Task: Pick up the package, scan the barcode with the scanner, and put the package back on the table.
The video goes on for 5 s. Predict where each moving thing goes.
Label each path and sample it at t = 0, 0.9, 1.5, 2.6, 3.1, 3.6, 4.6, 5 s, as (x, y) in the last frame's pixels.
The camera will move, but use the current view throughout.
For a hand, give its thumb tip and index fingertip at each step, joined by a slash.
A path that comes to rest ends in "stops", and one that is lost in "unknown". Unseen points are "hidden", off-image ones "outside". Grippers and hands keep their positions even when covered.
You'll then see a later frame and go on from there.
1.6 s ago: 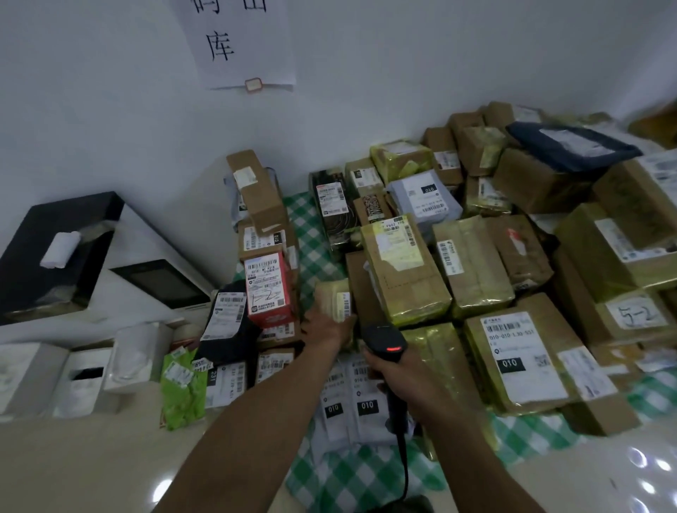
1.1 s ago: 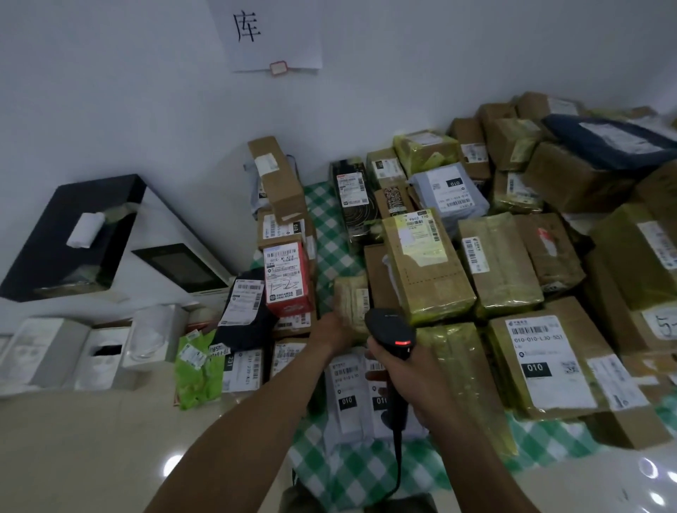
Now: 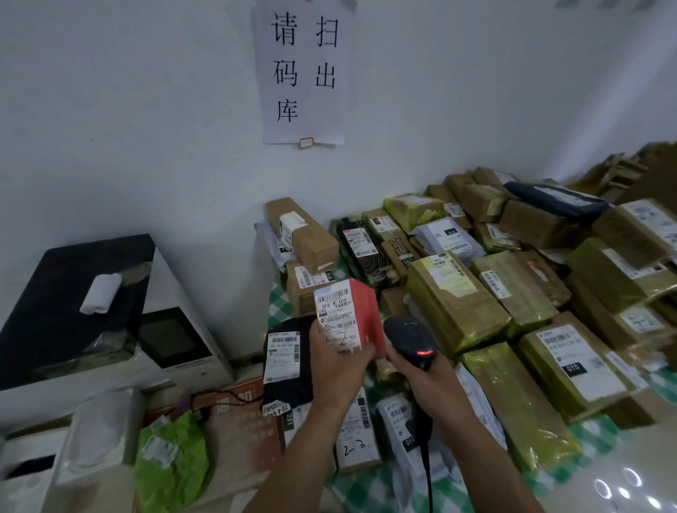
black barcode scanner: (411, 344) (409, 335) (397, 351) (453, 352) (439, 360) (405, 398) (422, 386) (417, 377)
red box with white label: (348, 317) (356, 343) (346, 316) (388, 320) (400, 332) stops
brown box marked 2-3: (357, 429) (357, 429) (357, 429) (357, 429) (357, 429) (361, 434) (368, 388) (359, 376)
left hand: (379, 349)/(335, 317) (348, 356)/(319, 317) (361, 334)/(318, 288) (388, 323)/(378, 311) (400, 327)/(395, 329) (366, 474)/(366, 374) (391, 421)/(345, 331) (361, 383)/(334, 344)
right hand: (389, 346)/(393, 336) (380, 350)/(387, 334) (373, 366)/(379, 371) (426, 357)/(431, 352) (417, 368)/(421, 372) (384, 409)/(387, 410) (385, 408)/(390, 388) (385, 386)/(391, 378)

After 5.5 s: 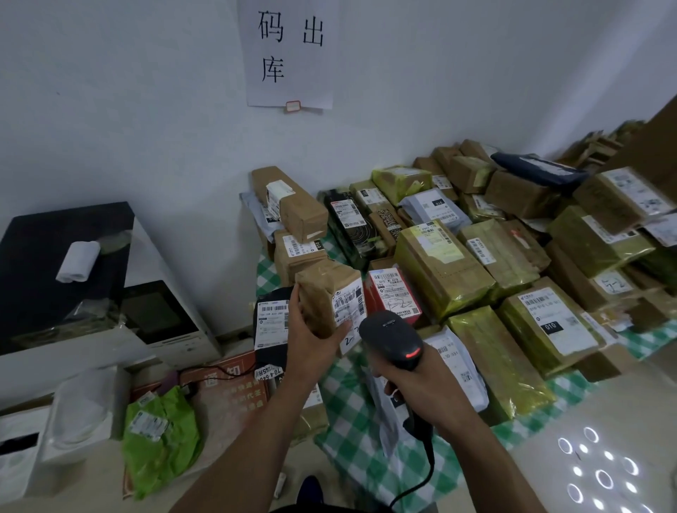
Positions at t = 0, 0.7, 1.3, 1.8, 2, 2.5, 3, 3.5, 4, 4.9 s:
black barcode scanner: (394, 342) (389, 348) (398, 351) (385, 367) (383, 373) (341, 376) (320, 382) (312, 383) (268, 411) (260, 420)
brown box marked 2-3: (332, 303) (328, 304) (358, 357) (359, 383) (357, 387) (318, 396) stops
yellowish taped box with 012 label: (309, 408) (309, 408) (309, 408) (309, 408) (309, 408) (278, 401) (243, 436) (234, 461) (170, 445) (151, 428)
left hand: (357, 321)/(301, 280) (350, 322)/(298, 285) (360, 360)/(343, 334) (361, 398)/(360, 392) (352, 400)/(346, 380) (304, 407)/(279, 398) (276, 417)/(268, 421) (271, 442)/(272, 435) (196, 460)/(183, 424) (173, 442)/(156, 400)
right hand: (370, 358)/(377, 370) (367, 364)/(377, 376) (367, 374)/(383, 352) (375, 394)/(380, 382) (373, 397)/(377, 393) (325, 399)/(329, 388) (295, 406)/(301, 392) (296, 410)/(297, 401) (262, 443)/(258, 424) (252, 458)/(249, 427)

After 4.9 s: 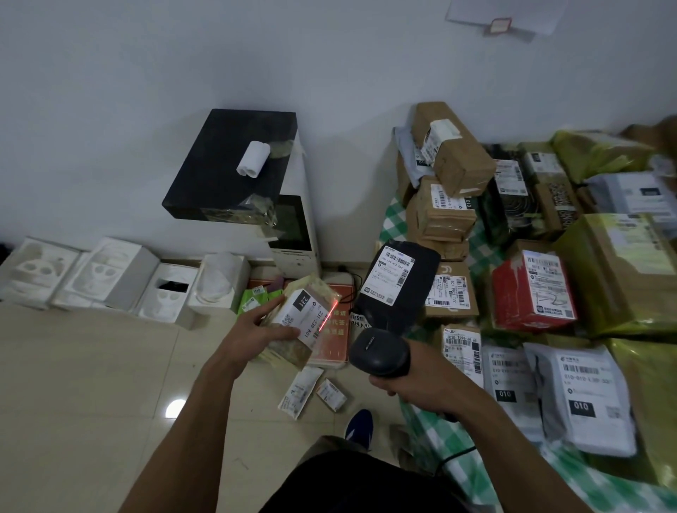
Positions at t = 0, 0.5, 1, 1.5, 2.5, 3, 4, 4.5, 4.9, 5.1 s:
black barcode scanner: (381, 354) (402, 326) (476, 318) (476, 347) (455, 348) (509, 308) (504, 315) (502, 315) (534, 324) (526, 332)
yellowish taped box with 012 label: (299, 322) (335, 320) (437, 307) (439, 355) (471, 378) stops
black plastic mailer: (398, 283) (398, 283) (398, 283) (396, 278) (388, 303) (449, 279) (445, 273) (441, 279) (451, 348) (452, 357)
left hand: (299, 337)/(288, 298) (334, 339)/(312, 299) (403, 306)/(405, 290) (369, 292)/(370, 289) (380, 332)/(382, 321) (423, 307)/(425, 295) (435, 241)/(446, 217) (431, 247)/(440, 225) (458, 309)/(464, 293) (464, 326)/(469, 305)
right hand: (366, 383)/(370, 356) (376, 343)/(384, 322) (419, 335)/(451, 304) (430, 377)/(453, 360) (430, 362)/(453, 353) (472, 324)/(491, 305) (479, 329)/(498, 316) (478, 329)/(495, 310) (503, 333)/(514, 329) (497, 340)/(506, 335)

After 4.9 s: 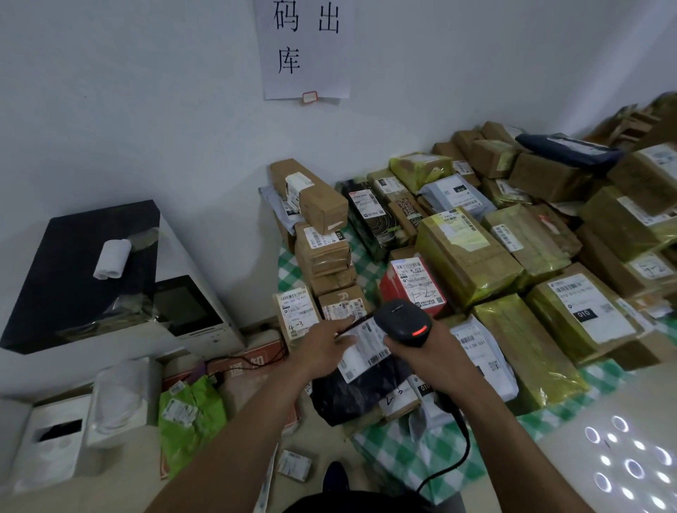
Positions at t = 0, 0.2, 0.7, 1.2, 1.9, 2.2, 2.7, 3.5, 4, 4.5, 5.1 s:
black barcode scanner: (404, 324) (404, 332) (410, 321) (402, 312) (427, 290) (432, 287) (412, 296) (393, 311) (414, 316) (406, 313) (386, 309)
black plastic mailer: (360, 370) (365, 377) (373, 380) stops
brown box marked R: (344, 308) (344, 308) (351, 311) (353, 312) (371, 291) (373, 323) (345, 288) (341, 286) (361, 305) (363, 304) (353, 301)
left hand: (354, 333)/(356, 315) (365, 345)/(364, 324) (357, 326)/(344, 298) (363, 338)/(348, 291) (394, 327)/(339, 267) (357, 308)/(342, 279) (343, 296)/(308, 266) (338, 295)/(306, 265) (354, 305)/(325, 283) (354, 308)/(354, 315) (331, 319)/(289, 299)
right hand: (386, 341)/(393, 334) (385, 349)/(391, 341) (392, 333)/(397, 333) (385, 323)/(388, 318) (390, 306)/(405, 288) (396, 311)/(405, 289) (388, 310)/(394, 304) (376, 326)/(379, 313) (396, 330)/(401, 328) (390, 326)/(392, 316) (370, 321)/(371, 313)

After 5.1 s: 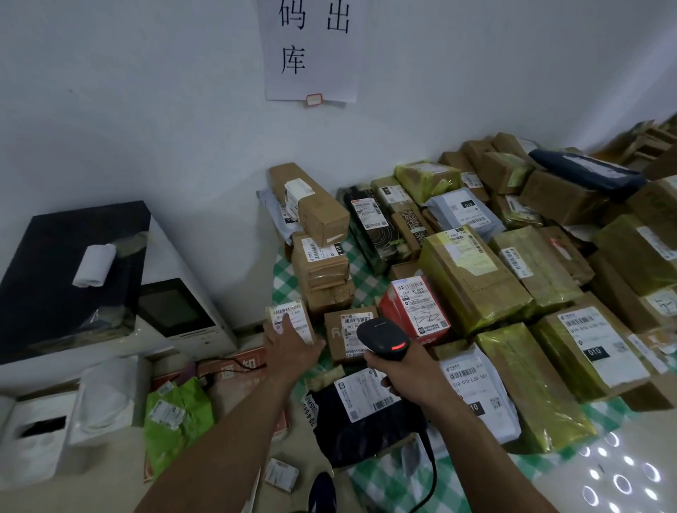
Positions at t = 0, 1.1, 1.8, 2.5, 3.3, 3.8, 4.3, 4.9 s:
black barcode scanner: (384, 340) (401, 319) (373, 346) (367, 350) (345, 277) (361, 218) (396, 217) (423, 210)
small taped box marked 4-3: (291, 326) (342, 327) (303, 309) (294, 315) (308, 343) stops
long brown cardboard box: (309, 203) (309, 203) (309, 203) (309, 203) (309, 203) (307, 199) (303, 194) (366, 193)
left hand: (326, 339)/(282, 314) (352, 353)/(313, 307) (309, 327)/(264, 286) (300, 332)/(257, 290) (301, 351)/(304, 340) (330, 224)/(321, 221) (349, 204)/(335, 215) (392, 255)/(354, 211)
right hand: (366, 352)/(368, 342) (361, 346)/(373, 320) (353, 365)/(354, 350) (348, 369)/(350, 362) (328, 290)/(335, 279) (346, 230)/(348, 233) (379, 223)/(386, 213) (384, 222)/(398, 210)

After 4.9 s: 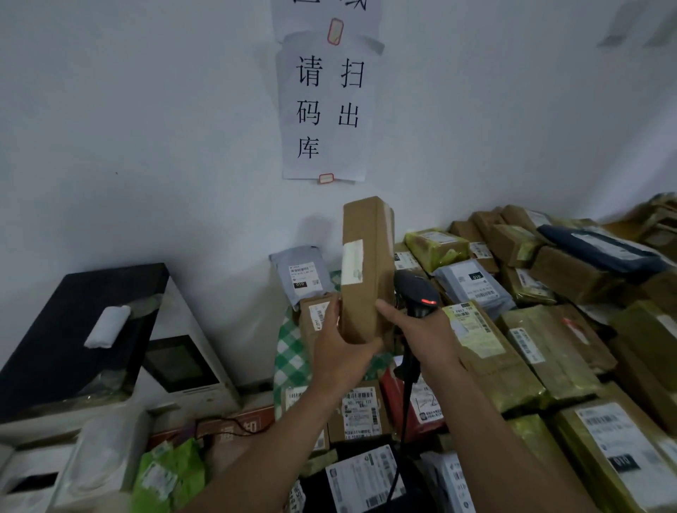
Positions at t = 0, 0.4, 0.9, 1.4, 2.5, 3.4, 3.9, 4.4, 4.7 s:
black barcode scanner: (418, 296) (424, 324) (412, 335) (370, 336) (359, 349) (435, 308) (428, 304) (392, 310) (391, 310)
long brown cardboard box: (367, 270) (369, 305) (347, 315) (337, 310) (317, 328) (394, 265) (395, 268) (385, 269) (385, 269)
left hand: (386, 340)/(351, 291) (344, 321)/(357, 318) (349, 328)/(328, 296) (325, 306)/(322, 298) (308, 310)/(304, 293) (385, 264)/(391, 276) (389, 286)/(387, 274) (340, 347)/(330, 294) (334, 342)/(328, 291)
right hand: (378, 306)/(393, 293) (390, 341)/(387, 324) (386, 340)/(392, 330) (346, 349)/(351, 332) (345, 373)/(353, 358) (415, 312)/(417, 317) (410, 309)/(415, 325) (374, 316)/(373, 311) (374, 318)/(373, 319)

